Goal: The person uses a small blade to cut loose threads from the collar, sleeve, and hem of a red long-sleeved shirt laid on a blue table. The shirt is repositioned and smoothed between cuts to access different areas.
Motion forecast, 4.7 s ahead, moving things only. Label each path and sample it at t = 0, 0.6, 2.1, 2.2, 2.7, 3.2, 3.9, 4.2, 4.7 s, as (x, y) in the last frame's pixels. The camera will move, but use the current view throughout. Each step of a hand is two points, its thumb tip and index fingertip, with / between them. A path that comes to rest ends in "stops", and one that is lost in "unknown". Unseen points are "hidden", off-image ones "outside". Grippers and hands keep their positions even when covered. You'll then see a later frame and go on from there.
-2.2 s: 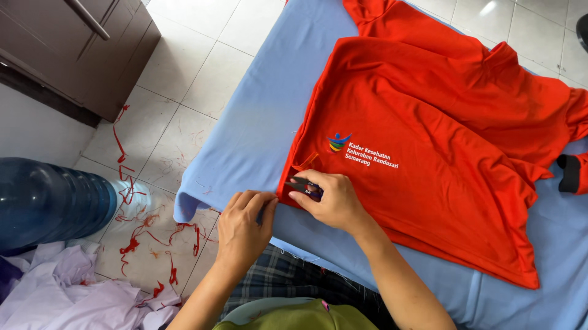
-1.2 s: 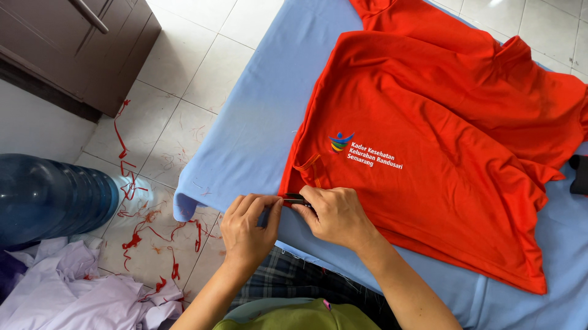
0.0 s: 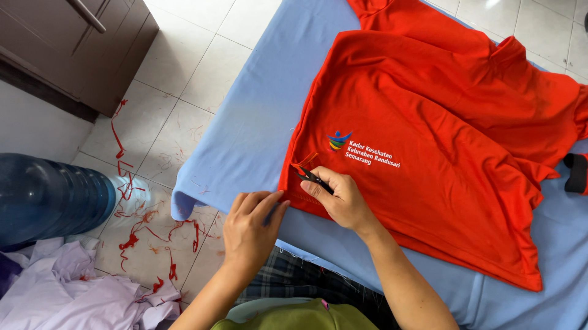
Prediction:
small black thread snips: (313, 179) (296, 197) (308, 192) (309, 191) (310, 190) (299, 199) (296, 199) (300, 198) (315, 185)
left hand: (286, 201)/(282, 193) (277, 200)/(275, 204) (257, 190)/(257, 195) (257, 191)/(256, 194) (278, 196)/(277, 194) (278, 195)/(277, 204) (279, 197)/(279, 204) (279, 196)/(280, 203) (252, 187)/(260, 188)
right hand: (303, 182)/(319, 195) (292, 202)/(305, 202) (296, 189)/(297, 190) (296, 189)/(298, 190) (290, 190)/(291, 187) (294, 203)/(298, 200) (295, 202)/(297, 201) (297, 200)/(300, 202) (303, 187)/(306, 193)

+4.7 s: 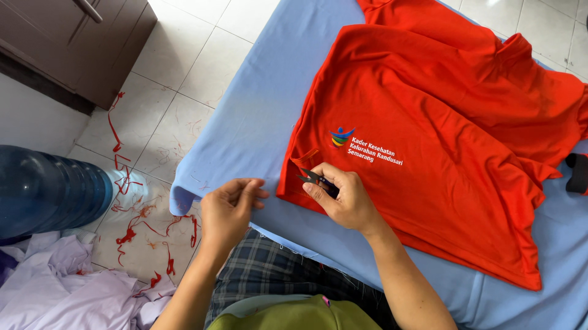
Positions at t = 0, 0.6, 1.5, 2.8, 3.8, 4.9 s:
red long-sleeved shirt: (438, 132) (438, 134) (456, 131) stops
small black thread snips: (319, 182) (328, 173) (414, 155) (372, 215) (357, 227) (360, 223)
left hand: (254, 182)/(262, 184) (271, 183)/(270, 192) (183, 177)/(146, 175) (270, 161)/(286, 134) (349, 218)/(346, 217) (356, 222)/(354, 222)
right hand: (306, 183)/(309, 189) (315, 172)/(312, 179) (409, 138)/(405, 162) (352, 209)/(354, 211) (362, 224)/(356, 222) (356, 227)/(365, 231)

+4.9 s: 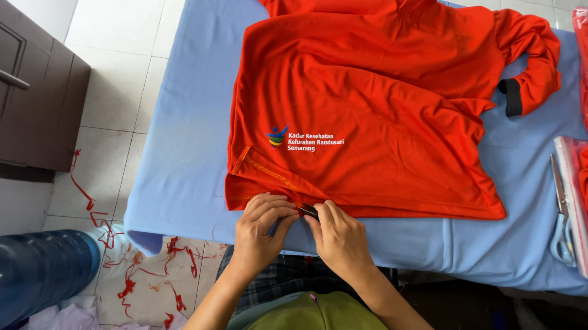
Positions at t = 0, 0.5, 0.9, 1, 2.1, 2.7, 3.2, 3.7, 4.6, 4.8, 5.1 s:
red long-sleeved shirt: (363, 99) (390, 106) (364, 105) (356, 105) (366, 107) (360, 100) (354, 101) stops
small black thread snips: (309, 211) (355, 236) (526, 242) (514, 232) (448, 199) (435, 199) (370, 200) (391, 206) (371, 177) (374, 179) (371, 184)
left hand: (297, 213)/(295, 214) (261, 198)/(264, 202) (202, 159)/(206, 148) (299, 189)/(301, 169) (358, 209)/(370, 198) (343, 165)/(345, 175) (340, 163)/(346, 160) (333, 163)/(338, 158) (349, 170)/(349, 166) (344, 167)/(345, 167) (333, 160)/(335, 168)
right hand: (306, 217)/(317, 217) (343, 236)/(352, 235) (516, 235)/(522, 228) (500, 224)/(507, 220) (426, 192)/(422, 175) (415, 189)/(417, 178) (355, 194)/(366, 188) (368, 194)/(368, 196) (353, 169)/(352, 171) (355, 171)/(355, 176) (355, 172)/(358, 173)

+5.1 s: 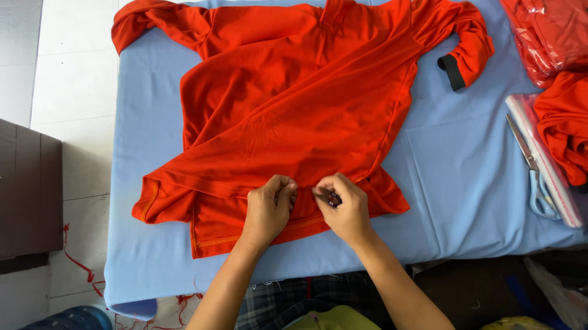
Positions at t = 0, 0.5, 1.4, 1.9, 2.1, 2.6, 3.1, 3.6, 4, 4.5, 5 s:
small black thread snips: (332, 197) (312, 189) (423, 192) (390, 201) (383, 235) (367, 253) (382, 222) (351, 200) (350, 197) (397, 238) (370, 225)
left hand: (291, 183)/(295, 190) (292, 183)/(295, 191) (238, 248)/(236, 275) (297, 248)/(299, 244) (343, 214)/(341, 203) (337, 203)/(334, 203) (332, 198)/(330, 201) (336, 202)/(334, 205) (338, 205)/(335, 207) (245, 274)/(255, 272) (328, 243)/(326, 216)
right hand: (314, 189)/(316, 189) (308, 192)/(312, 189) (398, 179)/(398, 185) (364, 200)/(371, 209) (356, 237)/(361, 233) (349, 246)/(355, 247) (363, 227)/(363, 226) (347, 205)/(354, 209) (348, 200)/(354, 208) (371, 246)/(374, 233) (348, 223)/(352, 232)

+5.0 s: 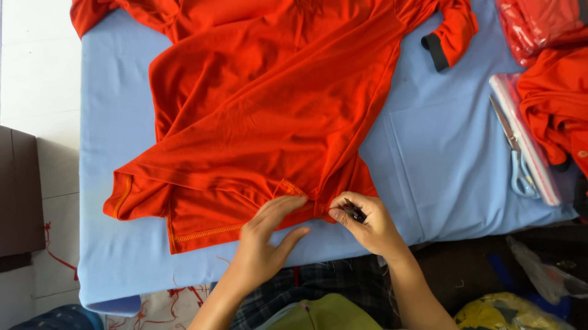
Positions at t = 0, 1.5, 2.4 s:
small black thread snips: (352, 212) (335, 210) (340, 206)
left hand: (308, 232)/(305, 204) (322, 213)/(316, 183) (320, 208)/(322, 188)
right hand: (329, 211)/(334, 219) (326, 216)/(335, 223) (316, 224)/(317, 199)

